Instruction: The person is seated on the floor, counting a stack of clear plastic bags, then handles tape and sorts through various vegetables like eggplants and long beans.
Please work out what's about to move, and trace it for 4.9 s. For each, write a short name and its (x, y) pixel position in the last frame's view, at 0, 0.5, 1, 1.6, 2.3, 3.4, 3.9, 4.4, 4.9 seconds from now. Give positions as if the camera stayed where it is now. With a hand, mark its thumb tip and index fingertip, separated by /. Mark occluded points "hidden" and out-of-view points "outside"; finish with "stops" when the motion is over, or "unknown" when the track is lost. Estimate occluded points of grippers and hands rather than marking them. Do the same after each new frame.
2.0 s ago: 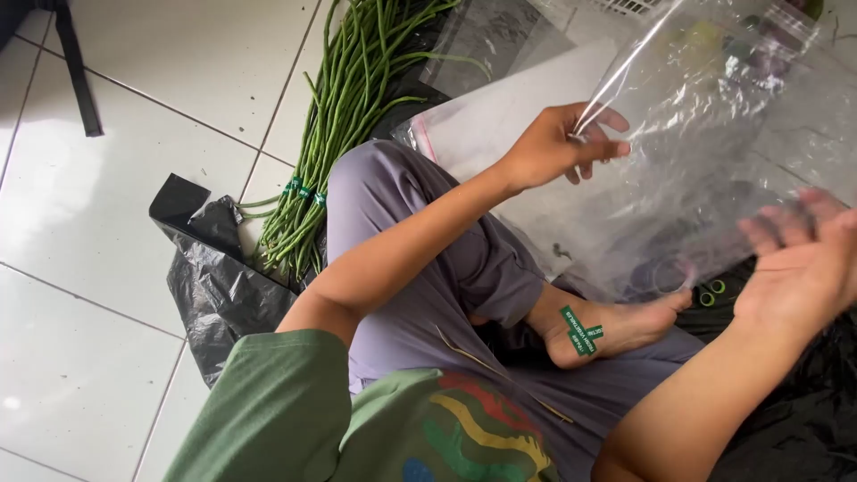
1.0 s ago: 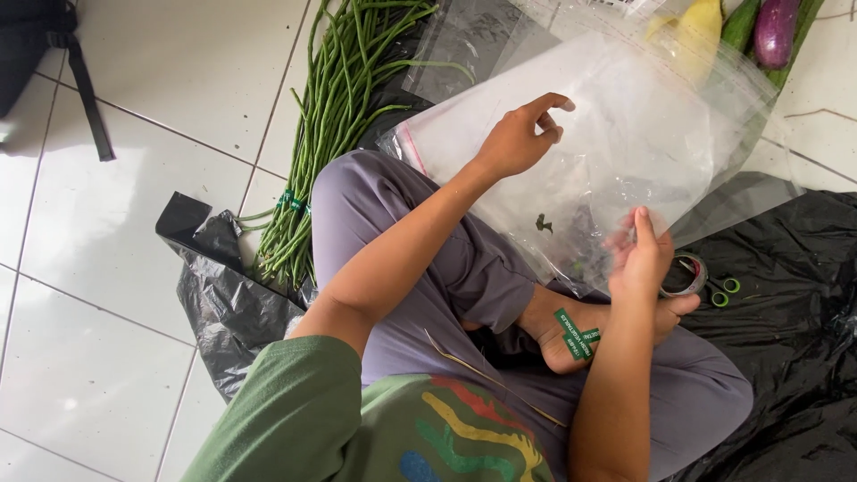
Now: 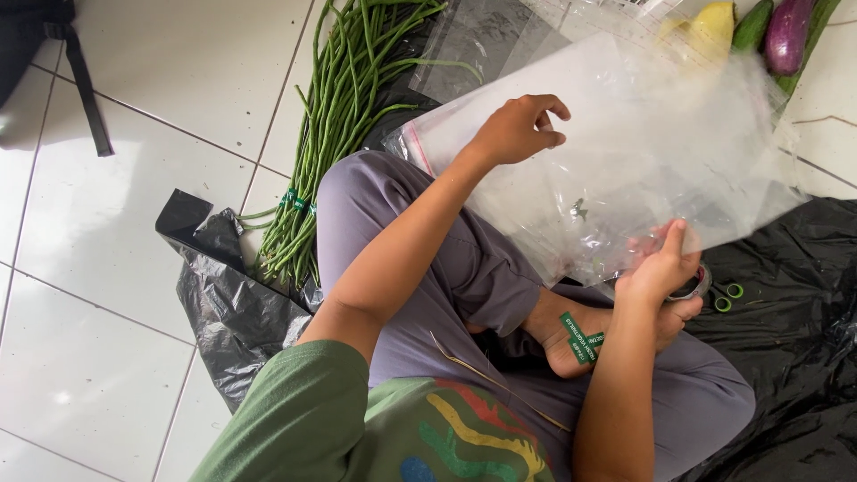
stack of clear plastic bags: (649, 158) (615, 142) (605, 141) (608, 143) (606, 128) (646, 159) (633, 168) (618, 162) (686, 163)
left hand: (557, 139)/(564, 121) (516, 97)/(503, 79) (518, 120)/(485, 90) (514, 121)/(506, 115) (503, 88)/(490, 88) (589, 139)/(576, 127) (561, 159)/(548, 144) (566, 157)/(547, 115) (609, 171)/(605, 166)
right hand: (685, 219)/(681, 224) (629, 212)/(623, 208) (592, 205)/(619, 199) (612, 211)/(612, 197) (579, 195)/(612, 168) (651, 195)/(655, 188) (632, 216)/(641, 221) (624, 211)/(669, 199) (654, 216)/(671, 231)

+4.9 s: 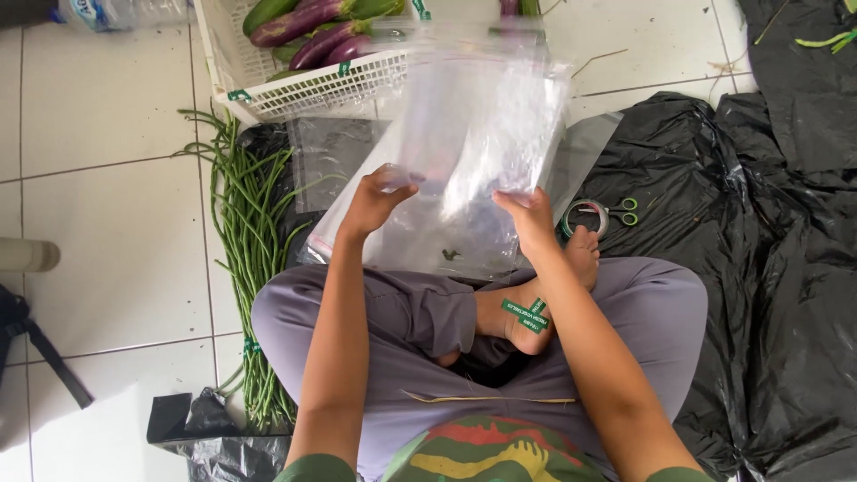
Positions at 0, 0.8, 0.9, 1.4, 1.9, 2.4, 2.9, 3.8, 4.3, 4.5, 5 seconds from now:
stack of clear plastic bags: (471, 150) (489, 177) (486, 168) (474, 202) (467, 206) (462, 161) (546, 162) (507, 166) stops
left hand: (420, 189)/(416, 186) (439, 208)/(429, 181) (445, 201)/(433, 172) (430, 214)/(414, 179) (421, 223)/(410, 167) (417, 181)/(405, 176) (419, 199)/(403, 178) (431, 170)/(414, 168) (458, 173)/(446, 156) (436, 164)/(437, 173) (411, 159)/(397, 179)
right hand: (488, 195)/(511, 197) (497, 212)/(522, 182) (496, 208)/(517, 185) (508, 219)/(519, 196) (509, 218)/(503, 196) (497, 191)/(510, 224) (559, 176)/(567, 186) (535, 179)/(560, 179) (528, 186)/(539, 186) (529, 184)/(536, 186) (538, 173)/(569, 178)

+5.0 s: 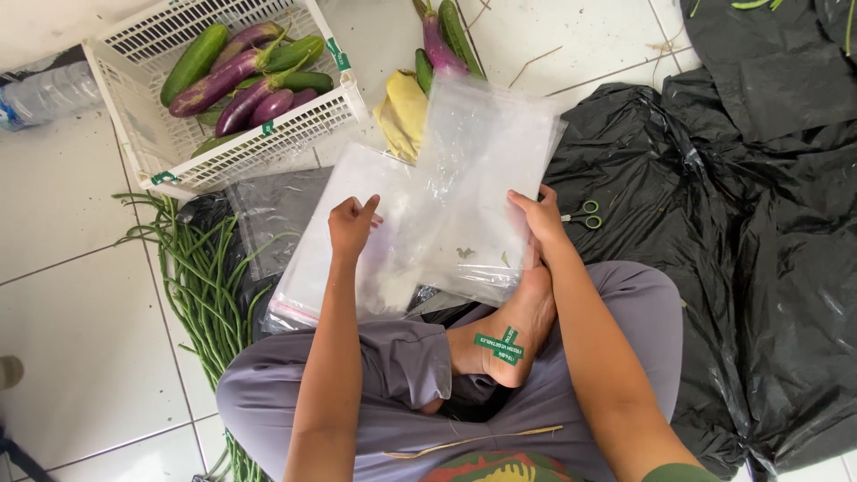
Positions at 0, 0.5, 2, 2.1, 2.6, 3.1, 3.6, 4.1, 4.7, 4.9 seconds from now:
stack of clear plastic bags: (475, 187) (517, 173) (466, 289) (463, 255) (423, 191) (387, 137) (372, 157) (328, 168) (371, 179) (367, 185)
left hand: (375, 200)/(365, 223) (373, 216)/(381, 211) (344, 339)/(349, 300) (362, 323)/(364, 288) (378, 216)/(356, 177) (332, 166)/(342, 164) (333, 173)/(323, 160) (282, 164)/(268, 165) (339, 186)/(311, 168) (337, 188)/(315, 173)
right hand: (502, 192)/(535, 190) (527, 190)/(531, 189) (570, 321)/(601, 252) (553, 285)/(606, 205) (471, 188)/(494, 152) (465, 202)/(465, 178) (463, 191)/(469, 181) (494, 186)/(455, 202) (454, 215)/(453, 207) (444, 220)/(449, 208)

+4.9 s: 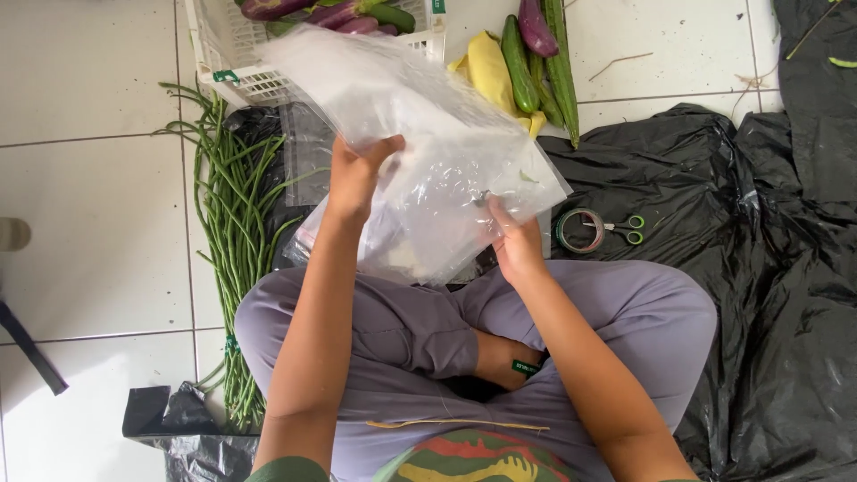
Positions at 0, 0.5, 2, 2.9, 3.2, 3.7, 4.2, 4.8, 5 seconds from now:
stack of clear plastic bags: (428, 150) (407, 115) (467, 156) (540, 137) (520, 169) (503, 172) (538, 167) (672, 180) (660, 161)
left hand: (402, 146)/(381, 125) (387, 189)/(386, 164) (434, 179)/(427, 179) (351, 134)/(425, 129) (461, 145)/(421, 145) (446, 169)/(425, 147) (443, 172)/(433, 137) (440, 209)/(419, 160) (423, 209)/(395, 158)
right hand: (494, 203)/(500, 193) (558, 183)/(570, 152) (536, 197)/(535, 168) (600, 174)/(587, 178) (566, 187)/(562, 183) (559, 191)/(560, 188) (622, 161)/(608, 155) (677, 200)/(697, 179) (661, 199)/(671, 179)

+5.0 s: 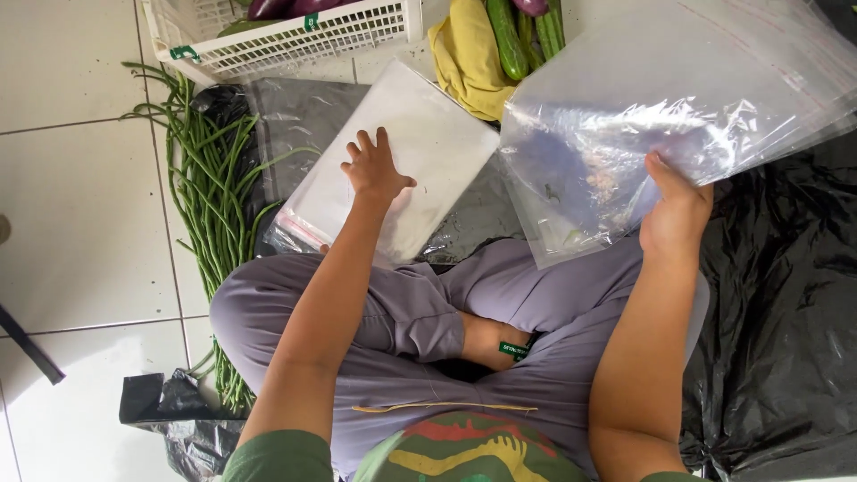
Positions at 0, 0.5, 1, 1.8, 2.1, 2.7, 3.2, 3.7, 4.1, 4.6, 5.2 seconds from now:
stack of clear plastic bags: (656, 120) (604, 168) (500, 250) (462, 237) (582, 133) (483, 154) (450, 173) (443, 164) (440, 162) (439, 166) (428, 147)
left hand: (411, 185)/(377, 132) (396, 161)/(391, 144) (405, 166)/(413, 158) (431, 195)/(458, 207) (234, 81)/(330, 72) (422, 158)/(420, 147) (407, 149)/(387, 116) (400, 158)/(371, 125) (391, 162)/(370, 154) (408, 161)/(382, 136) (395, 149)/(377, 127)
right hand: (657, 162)/(668, 140) (592, 211)/(576, 204) (525, 263)/(488, 265) (508, 213)/(513, 220) (607, 162)/(634, 179) (534, 162)/(556, 135) (516, 165)/(518, 162) (519, 179)/(518, 163) (519, 170)/(520, 166) (513, 184)/(517, 182) (518, 187)/(523, 175)

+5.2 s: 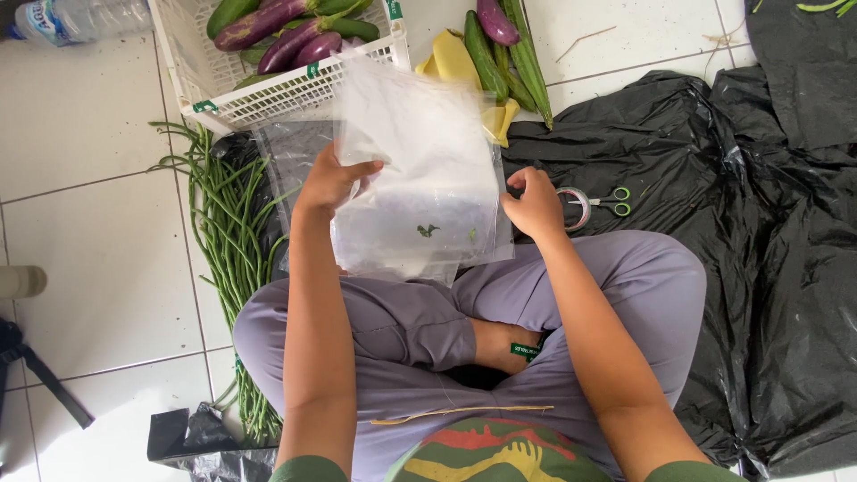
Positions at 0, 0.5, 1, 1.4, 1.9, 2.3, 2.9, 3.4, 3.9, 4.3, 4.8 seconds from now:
stack of clear plastic bags: (418, 167) (430, 179) (439, 184) (455, 147) (455, 181) (512, 151) (527, 159) (479, 125) (439, 150) (415, 167) (428, 178)
left hand: (386, 171)/(368, 152) (401, 178)/(381, 135) (400, 170)/(378, 162) (401, 151)/(397, 167) (418, 164)/(403, 164) (410, 149)/(374, 138) (414, 147)/(396, 123) (517, 237)/(451, 133) (423, 186)/(428, 170) (399, 175)/(403, 172) (401, 172)/(384, 159)
right hand: (508, 197)/(511, 186) (513, 179)/(506, 169) (481, 181)/(501, 166) (488, 184)/(500, 177) (485, 189)/(494, 178) (528, 165)/(542, 155) (547, 169)/(554, 162) (454, 241)/(444, 175) (435, 247)/(433, 173) (500, 165)/(511, 139) (490, 173)/(507, 143)

